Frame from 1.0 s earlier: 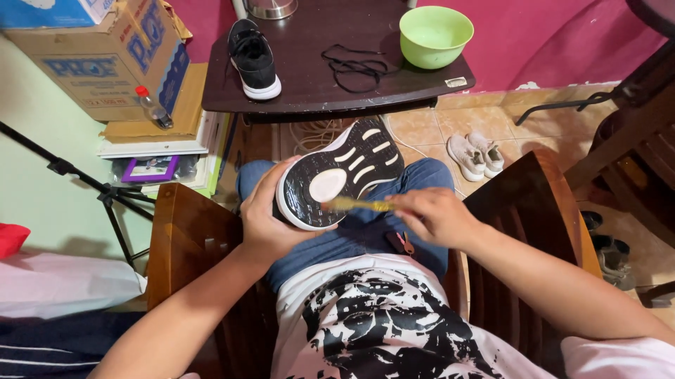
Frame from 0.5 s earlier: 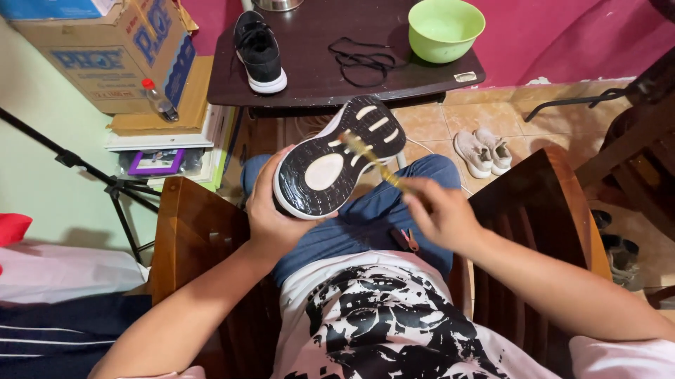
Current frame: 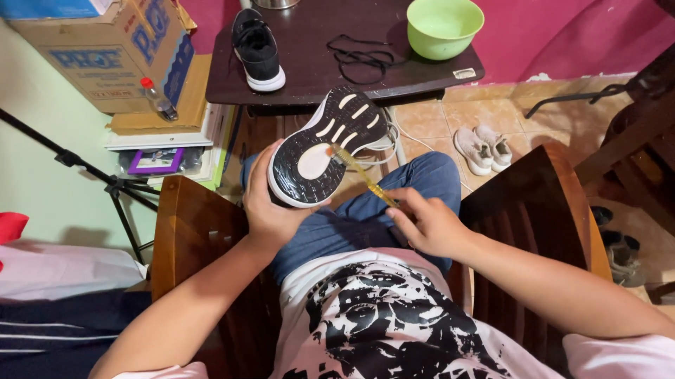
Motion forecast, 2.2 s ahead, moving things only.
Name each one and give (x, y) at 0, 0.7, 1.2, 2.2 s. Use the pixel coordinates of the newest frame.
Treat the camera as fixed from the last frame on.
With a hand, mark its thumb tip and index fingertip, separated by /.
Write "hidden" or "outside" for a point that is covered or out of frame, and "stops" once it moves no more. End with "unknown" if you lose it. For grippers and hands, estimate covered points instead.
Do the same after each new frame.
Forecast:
black sneaker with white sole: (326, 147) (321, 141) (324, 142) (339, 197)
left hand: (331, 197)/(275, 148) (329, 196)/(266, 146) (330, 197)/(270, 146) (330, 231)/(328, 172)
right hand: (394, 210)/(387, 196) (398, 209)/(391, 195) (398, 205)/(391, 189) (402, 205)/(401, 197)

